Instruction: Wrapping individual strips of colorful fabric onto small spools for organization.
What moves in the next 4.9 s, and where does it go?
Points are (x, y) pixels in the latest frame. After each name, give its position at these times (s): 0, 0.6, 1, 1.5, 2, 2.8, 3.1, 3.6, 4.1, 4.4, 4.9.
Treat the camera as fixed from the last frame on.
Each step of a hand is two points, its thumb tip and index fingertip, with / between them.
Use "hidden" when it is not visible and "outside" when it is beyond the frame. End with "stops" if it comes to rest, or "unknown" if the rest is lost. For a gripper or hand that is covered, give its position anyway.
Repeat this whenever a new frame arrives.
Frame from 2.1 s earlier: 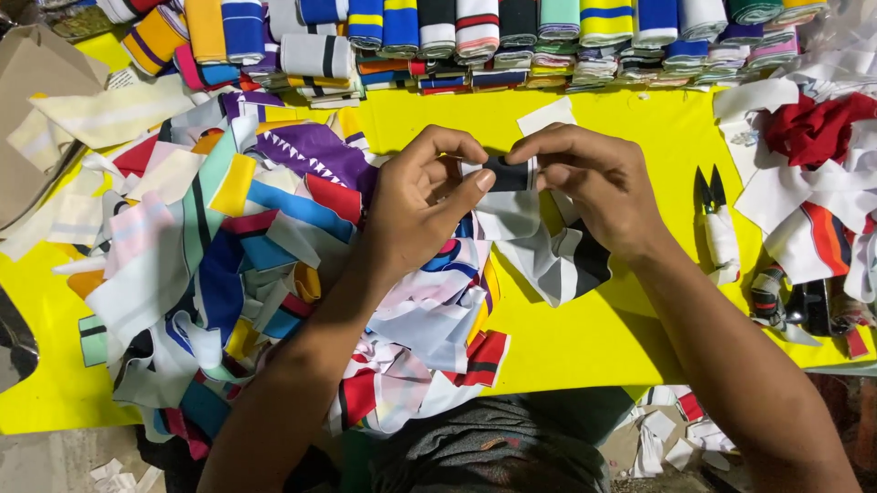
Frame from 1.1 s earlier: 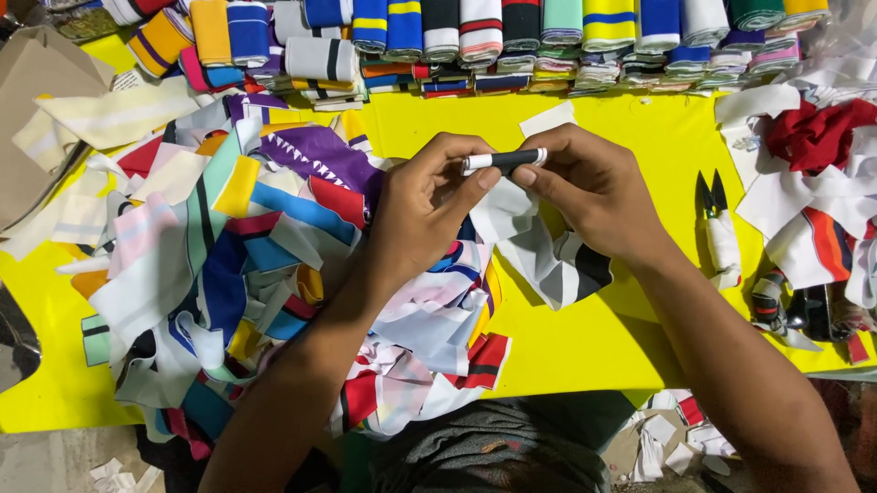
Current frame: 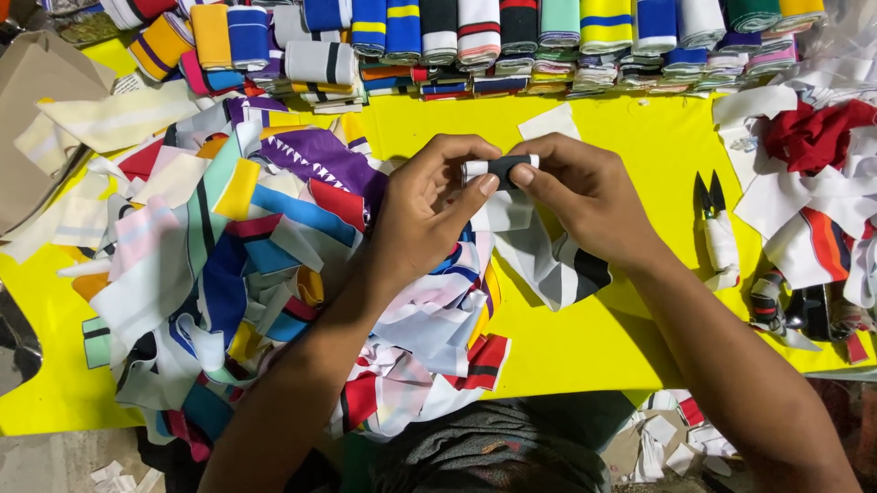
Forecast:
left hand: (489, 181)/(494, 152) (489, 180)/(490, 163) (485, 180)/(489, 159) (486, 176)/(487, 158) (489, 168)/(496, 162) stops
right hand: (521, 173)/(501, 157) (521, 177)/(508, 159) (521, 177)/(512, 156) (518, 184)/(512, 161) (518, 175)/(505, 161) (517, 184)/(508, 161) (524, 175)/(513, 153) (541, 178)/(518, 157) (514, 177)/(507, 157) (513, 180)/(499, 162) (522, 182)/(512, 163)

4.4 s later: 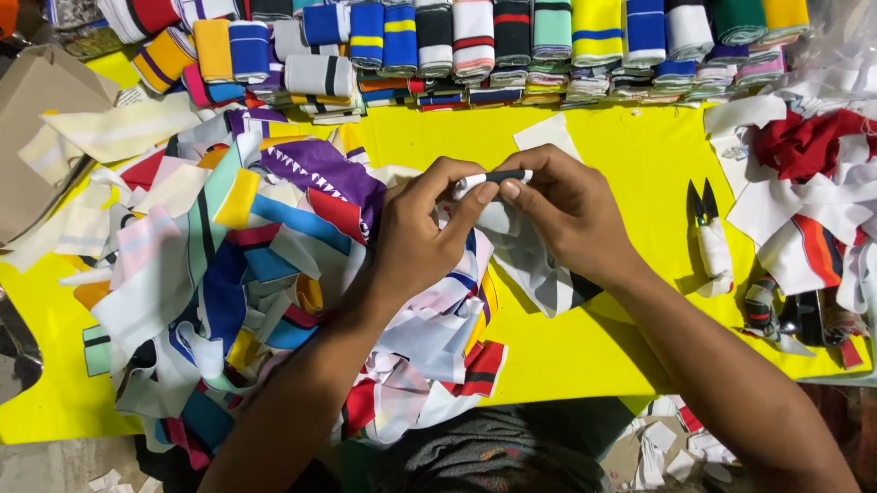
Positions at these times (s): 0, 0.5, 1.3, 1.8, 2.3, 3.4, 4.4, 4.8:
left hand: (484, 190)/(486, 180) (480, 187)/(487, 175) (485, 193)/(484, 175) (487, 188)/(488, 171) (481, 188)/(483, 171) (476, 181)/(480, 159) (485, 194)/(485, 160) (487, 192)/(479, 171)
right hand: (507, 188)/(494, 170) (516, 189)/(506, 171) (533, 181)/(505, 159) (515, 177)/(501, 159) (517, 183)/(506, 165) (522, 175)/(514, 153) (512, 184)/(498, 169) (509, 192)/(494, 176)

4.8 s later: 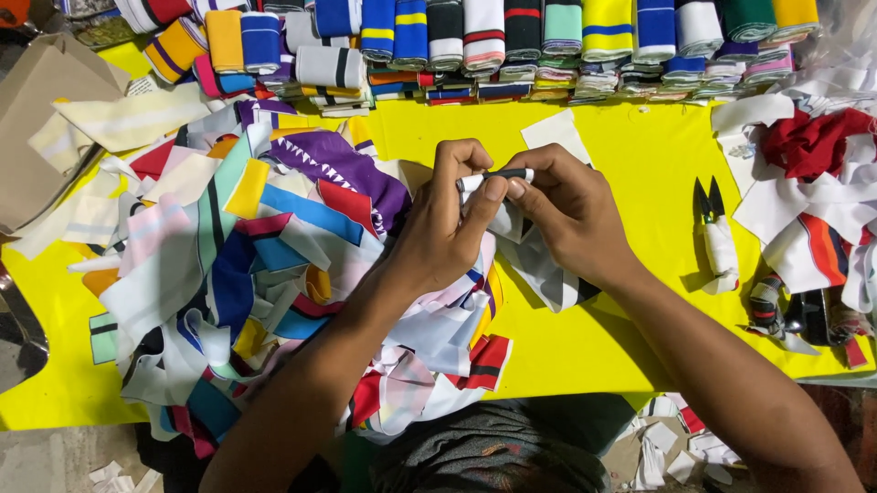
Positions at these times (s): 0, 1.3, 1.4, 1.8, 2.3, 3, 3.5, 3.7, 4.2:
left hand: (497, 184)/(488, 164) (496, 182)/(499, 167) (495, 181)/(497, 172) (483, 175)/(490, 165) (488, 184)/(487, 159) (490, 184)/(491, 156) (480, 171)/(487, 158) stops
right hand: (517, 186)/(503, 169) (518, 182)/(507, 163) (519, 180)/(510, 160) (519, 185)/(508, 169) (527, 176)/(522, 151) (522, 177)/(515, 143) (523, 172)/(507, 146) (526, 171)/(495, 144) (524, 184)/(513, 164)

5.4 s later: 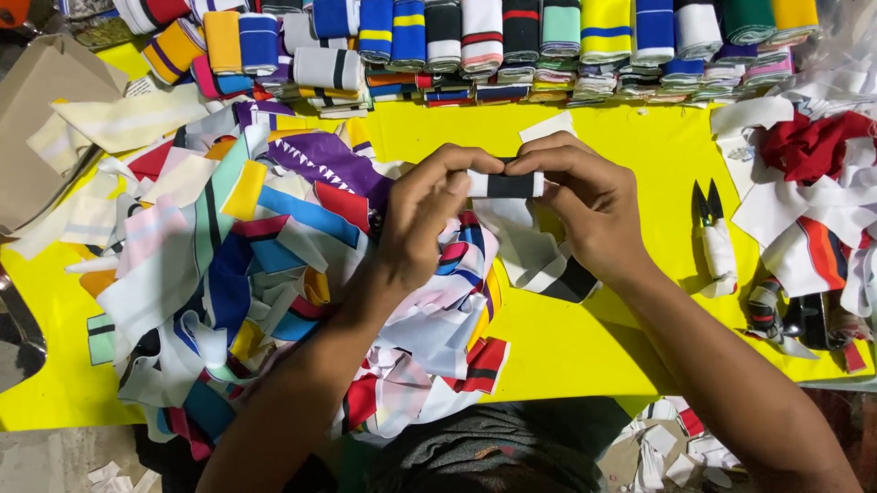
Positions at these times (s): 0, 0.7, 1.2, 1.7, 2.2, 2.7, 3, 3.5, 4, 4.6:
left hand: (460, 179)/(497, 163) (486, 184)/(492, 166) (484, 184)/(494, 168) (486, 182)/(493, 172) (478, 185)/(485, 174) (488, 184)/(490, 160) (461, 180)/(485, 159) (494, 193)/(488, 159) (488, 183)/(487, 162) (490, 187)/(494, 160)
right hand: (548, 187)/(519, 167) (522, 177)/(504, 151) (527, 178)/(513, 156) (521, 180)/(509, 163) (523, 183)/(510, 165) (525, 172)/(522, 142) (534, 176)/(526, 150) (524, 172)/(512, 132) (520, 183)/(507, 161) (521, 182)/(510, 156)

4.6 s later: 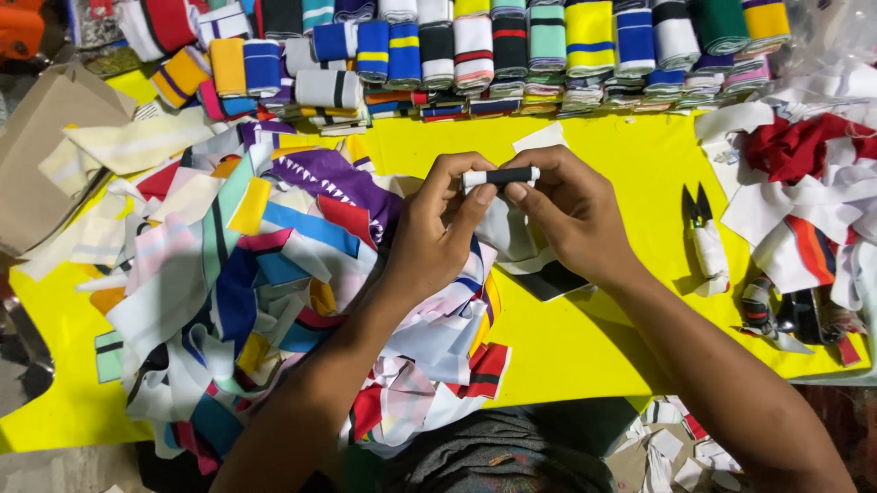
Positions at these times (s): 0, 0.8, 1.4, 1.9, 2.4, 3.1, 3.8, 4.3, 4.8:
black and white striped fabric strip: (502, 177) (497, 186) (497, 187) (500, 187) (498, 176) (498, 199) (494, 184) stops
left hand: (486, 195)/(489, 170) (492, 198)/(483, 167) (486, 188)/(487, 181) (488, 191)/(486, 183) (484, 195)/(484, 172) (494, 216)/(499, 197) (487, 197)/(482, 172) (484, 198)/(484, 175) (490, 205)/(488, 175)
right hand: (516, 190)/(504, 165) (522, 187)/(509, 169) (517, 191)/(504, 187) (519, 184)/(504, 182) (521, 188)/(511, 168) (526, 193)/(507, 169) (520, 187)/(503, 177) (521, 185)/(500, 170) (529, 183)/(511, 169)

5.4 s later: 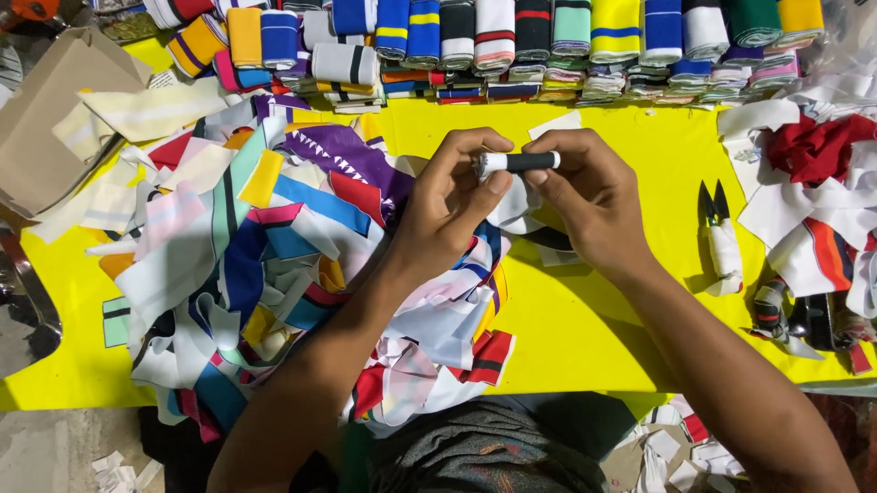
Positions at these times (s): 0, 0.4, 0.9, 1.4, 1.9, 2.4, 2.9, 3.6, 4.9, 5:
black and white striped fabric strip: (519, 162) (515, 167) (512, 159) (514, 166) (509, 160) (507, 164) (511, 169) (581, 120) (517, 160) (517, 156)
left hand: (504, 183)/(508, 148) (505, 184)/(506, 142) (506, 186)/(505, 158) (491, 179)/(503, 151) (503, 178)/(496, 133) (500, 178)/(501, 157) (513, 195)/(505, 158) (512, 243)/(470, 247) (497, 168)/(498, 151) (492, 166)/(495, 146)
right hand: (534, 168)/(524, 145) (541, 177)/(530, 147) (530, 171)/(522, 148) (533, 171)/(524, 144) (530, 168)/(518, 141) (526, 171)/(513, 141) (534, 174)/(528, 150) (622, 120)/(642, 102) (529, 174)/(521, 151) (532, 174)/(523, 152)

